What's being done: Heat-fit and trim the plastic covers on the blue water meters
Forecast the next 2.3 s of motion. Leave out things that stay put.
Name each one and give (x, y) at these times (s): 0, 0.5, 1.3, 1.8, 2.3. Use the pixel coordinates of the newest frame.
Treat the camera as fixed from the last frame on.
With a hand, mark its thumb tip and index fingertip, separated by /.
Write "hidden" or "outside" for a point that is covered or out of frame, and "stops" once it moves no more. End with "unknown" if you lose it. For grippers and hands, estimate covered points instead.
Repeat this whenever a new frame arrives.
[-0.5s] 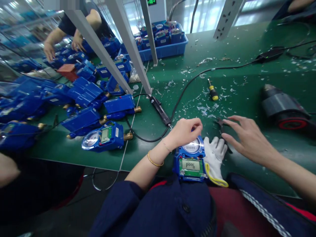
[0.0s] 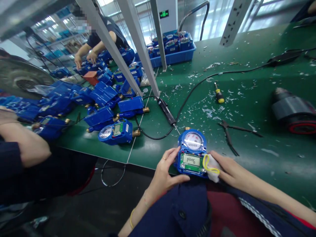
blue water meter with exposed display: (192, 152) (189, 134) (183, 136) (184, 138) (187, 139)
white glove with yellow cuff: (212, 166) (248, 159) stops
left hand: (188, 181)/(180, 149) (174, 135)/(175, 126) (181, 144)/(174, 122) (180, 147)/(174, 125) (182, 147)/(175, 126)
right hand: (210, 167)/(205, 164) (212, 143)/(216, 119) (189, 144)/(187, 121) (190, 148)/(189, 124) (192, 149)/(191, 124)

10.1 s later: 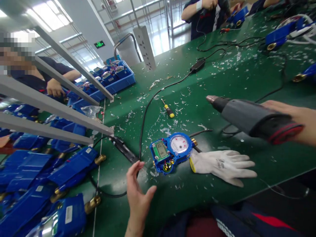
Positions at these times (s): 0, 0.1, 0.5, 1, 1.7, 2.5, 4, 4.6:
blue water meter with exposed display: (171, 150) (171, 150) (171, 151) (165, 155) (165, 155) (165, 155) (175, 149) (175, 143)
black long-handled pliers: (197, 138) (197, 138) (197, 138) (197, 138) (202, 145) hidden (194, 170) (193, 163)
white glove with yellow cuff: (222, 165) (222, 165) (222, 165) (191, 174) (194, 169) (201, 172) (190, 167) (186, 162)
left hand: (153, 182)/(139, 163) (167, 184)/(145, 153) (172, 177)/(151, 140) (167, 180)/(159, 176) (174, 169)/(171, 164) (177, 174)/(176, 174) (180, 171)/(160, 142) (179, 165)/(159, 138)

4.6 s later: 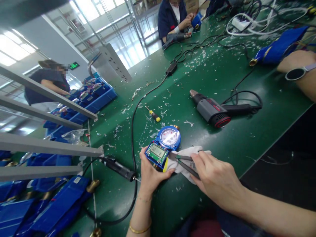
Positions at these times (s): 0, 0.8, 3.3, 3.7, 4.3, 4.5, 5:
blue water meter with exposed display: (163, 147) (169, 171) (167, 219) (171, 218) outside outside (170, 202)
black long-handled pliers: (184, 163) hidden hidden hidden (187, 148) stops
white glove with yellow cuff: (184, 162) (199, 179) stops
left hand: (173, 167)/(149, 147) (165, 147)/(165, 149) (171, 177)/(172, 178) (167, 172)/(170, 175) (156, 163)/(160, 162) (135, 208)/(147, 188) (196, 203)/(153, 181)

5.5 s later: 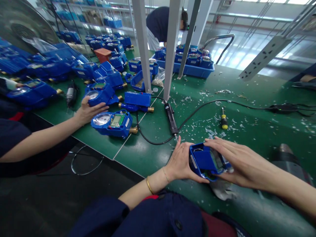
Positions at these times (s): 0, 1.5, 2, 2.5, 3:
blue water meter with exposed display: (210, 161) (198, 148) (196, 148) (200, 155) (200, 164)
left hand: (209, 182)/(198, 146) (187, 137)/(182, 133) (189, 139)/(179, 138) (187, 167)/(175, 150) (181, 177)/(174, 156)
right hand: (215, 168)/(206, 146) (205, 153)/(209, 137) (198, 154)/(207, 137) (201, 164)/(217, 145) (204, 172)/(223, 154)

